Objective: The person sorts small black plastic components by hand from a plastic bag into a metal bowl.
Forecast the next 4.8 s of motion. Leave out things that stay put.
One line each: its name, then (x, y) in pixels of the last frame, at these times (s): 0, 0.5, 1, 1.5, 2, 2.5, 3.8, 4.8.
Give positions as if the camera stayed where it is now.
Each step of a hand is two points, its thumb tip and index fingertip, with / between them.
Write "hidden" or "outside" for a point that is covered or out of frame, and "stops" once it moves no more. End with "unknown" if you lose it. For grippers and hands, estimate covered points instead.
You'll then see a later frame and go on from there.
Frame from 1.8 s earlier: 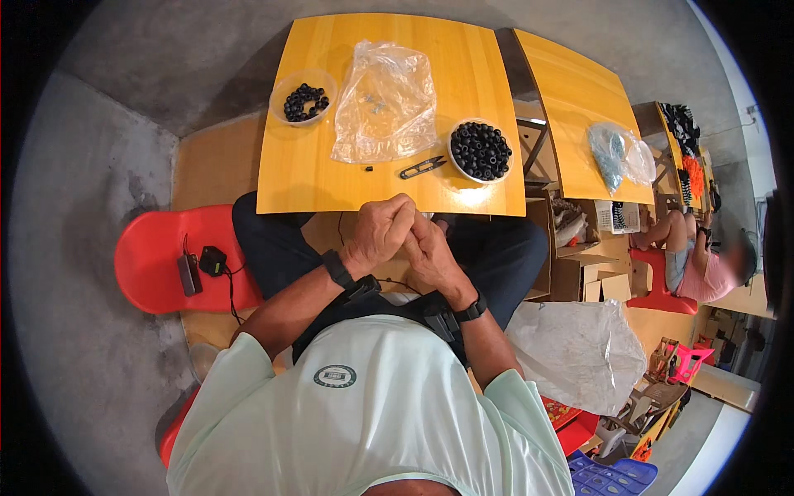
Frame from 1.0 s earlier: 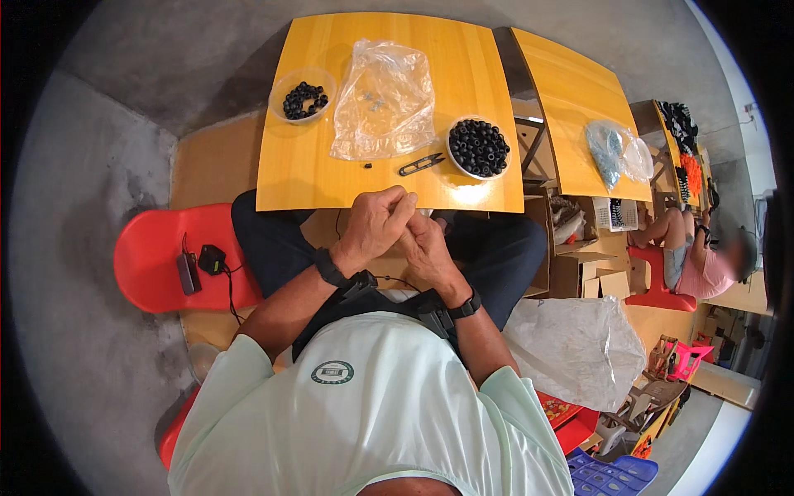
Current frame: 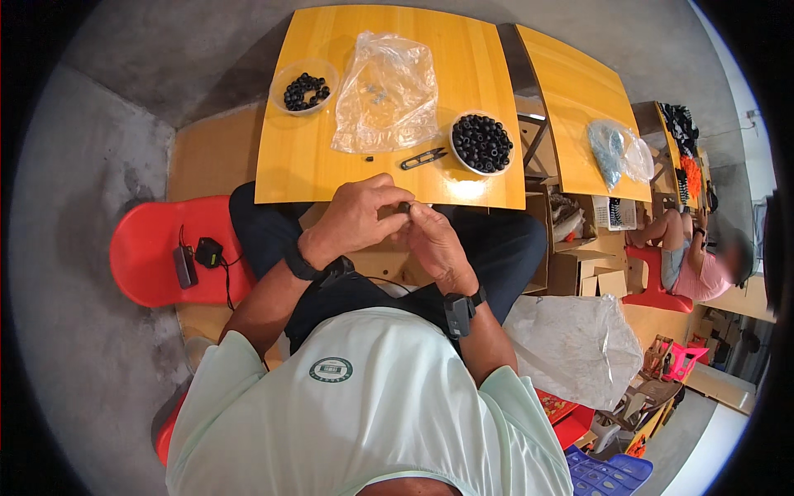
left hand: (401, 216)/(408, 200) (405, 226)/(405, 213) (404, 210)/(403, 215) (397, 200)/(398, 220) (396, 203)/(403, 205) (404, 223)/(408, 199) (394, 222)/(401, 206) (394, 223)/(400, 206)
right hand: (420, 205)/(398, 201) (418, 205)/(398, 212) (392, 218)/(383, 222) (382, 224)/(385, 221) (403, 206)/(390, 220) (427, 199)/(407, 208) (415, 206)/(397, 225) (404, 220)/(398, 209)

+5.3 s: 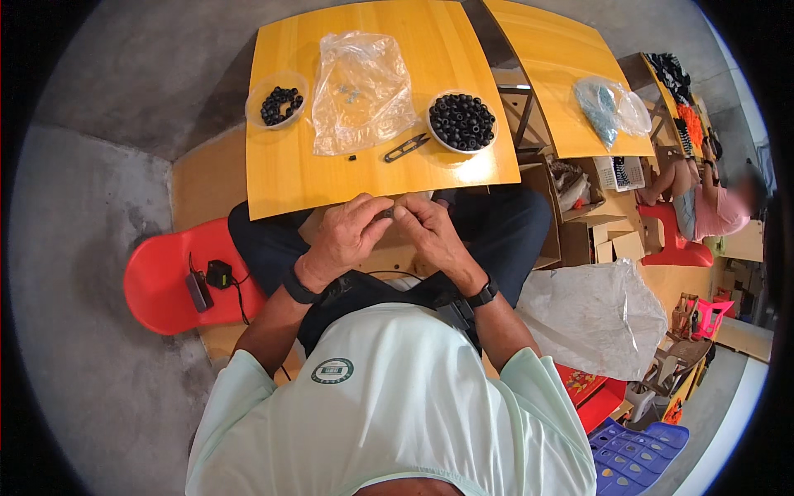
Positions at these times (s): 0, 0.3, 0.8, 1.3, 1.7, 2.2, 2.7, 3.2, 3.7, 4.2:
black round plastic bead: (388, 213) (386, 216) (383, 220) (394, 215) (401, 219) (402, 224) (410, 217) hidden hidden hidden
left hand: (387, 222)/(388, 203) (384, 228)/(384, 211) (382, 228)/(387, 215) (392, 225)/(398, 209) (398, 231)/(403, 210) (400, 237)/(405, 216) (393, 234)/(401, 213) (362, 205)/(365, 200) (344, 172)/(340, 165) (359, 171)/(356, 160)
right hand: (395, 213)/(397, 217) (390, 224)/(394, 227) (389, 222)/(390, 232) (401, 221)/(400, 222) (412, 217)/(394, 223) (415, 220)/(394, 223) (423, 218)/(406, 215) (564, 223)/(568, 218) (447, 188)/(446, 188) (485, 137)/(488, 131)

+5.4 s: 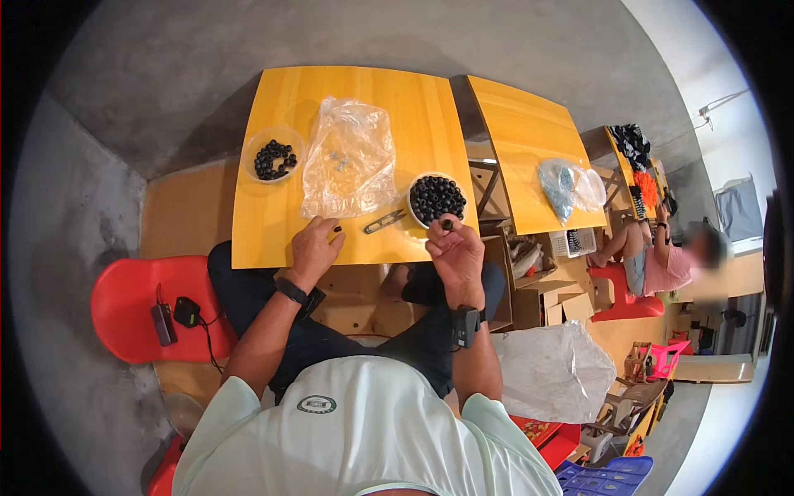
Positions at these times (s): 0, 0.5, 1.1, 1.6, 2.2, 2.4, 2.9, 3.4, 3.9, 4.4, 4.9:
black round plastic bead: (447, 224) (387, 263) (380, 267) (384, 265) (382, 267) (384, 268) (380, 274) (452, 274) (477, 284) (474, 284) (470, 282)
left hand: (342, 235)/(337, 226) (390, 271)/(394, 254) (380, 277)/(381, 265) (383, 272)/(386, 260) (378, 274)/(381, 263) (381, 275)/(384, 263) (380, 280)/(383, 267) (342, 170)/(338, 164) (338, 177)/(340, 167) (349, 174)/(349, 171) (347, 165)/(345, 166)
right hand: (461, 223)/(451, 220) (399, 261)/(383, 257) (389, 266)/(372, 266) (395, 262)/(375, 263) (393, 269)/(376, 270) (392, 269)/(376, 271) (387, 274)/(375, 275) (458, 274)/(448, 277) (485, 286)/(474, 289) (481, 286)/(471, 290) (477, 284)/(466, 287)

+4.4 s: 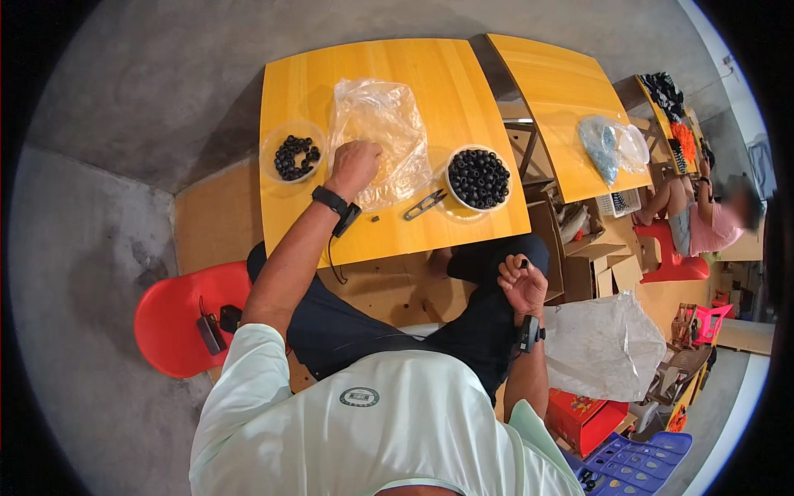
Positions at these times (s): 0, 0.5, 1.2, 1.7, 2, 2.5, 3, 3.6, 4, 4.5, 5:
left hand: (377, 158)/(376, 154) (373, 150)/(371, 151) (359, 154)/(360, 157) (353, 159)/(350, 164) (355, 157)/(352, 161) (364, 160)/(365, 157) (362, 168)/(363, 166) (367, 125)/(375, 124) (370, 112)/(378, 109) (366, 114)/(365, 111) (368, 117)/(366, 117)

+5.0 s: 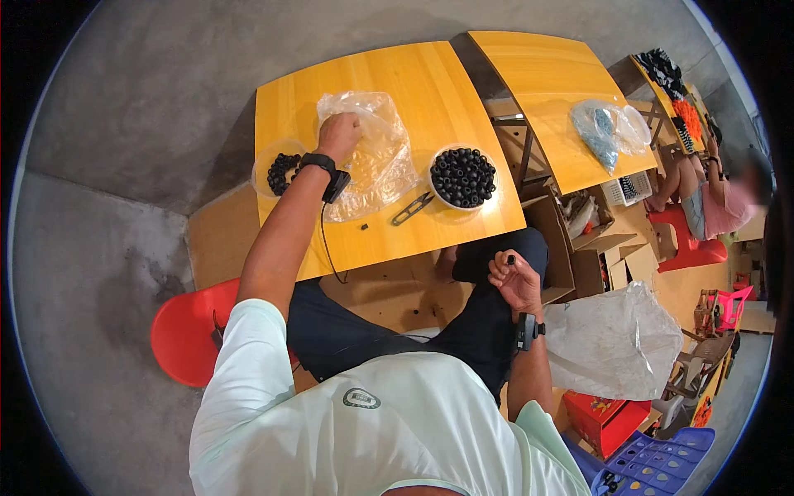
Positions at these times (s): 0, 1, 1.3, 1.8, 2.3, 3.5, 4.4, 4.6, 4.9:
black round plastic bead: (511, 259) (442, 267) (442, 271) (438, 277) (450, 275) (435, 282) stops
small black plastic insert: (363, 227) (363, 227) (363, 227) (363, 227) (363, 227) hidden (429, 282) stops
left hand: (355, 128)/(354, 128) (434, 268)/(439, 263) (437, 274)/(443, 268) (435, 283)/(442, 273) (351, 234)/(350, 229) (421, 281)/(423, 271) (423, 286)/(424, 278) stops
right hand: (519, 259)/(508, 264) (451, 266)/(437, 268) (448, 270)/(436, 272) (444, 275)/(432, 279) (459, 276)/(444, 278) (444, 280)/(429, 284) (443, 283)/(427, 284) stops

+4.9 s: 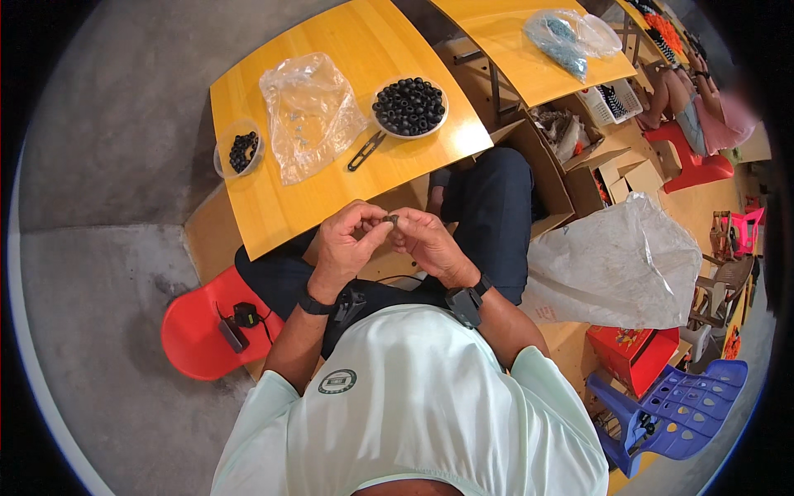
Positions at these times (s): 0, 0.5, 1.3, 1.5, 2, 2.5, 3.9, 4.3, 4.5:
black round plastic bead: (393, 218) (394, 219) (396, 217) (397, 216) (398, 215) (389, 218) (538, 171) (562, 176) hidden
left hand: (386, 226)/(382, 218) (391, 228)/(389, 219) (387, 228)/(389, 218) (388, 231)/(389, 220) (395, 234)/(391, 208) (394, 234)/(394, 208) (334, 201)/(332, 198) (338, 196)/(336, 198) (338, 196)/(336, 198)
right hand: (402, 220)/(388, 221) (403, 220)/(386, 220) (394, 219)/(392, 236) (395, 220)/(391, 236) (408, 208)/(397, 226) (395, 212)/(391, 231) (546, 169)/(529, 166) (569, 172)/(559, 171) (558, 167)/(551, 171)

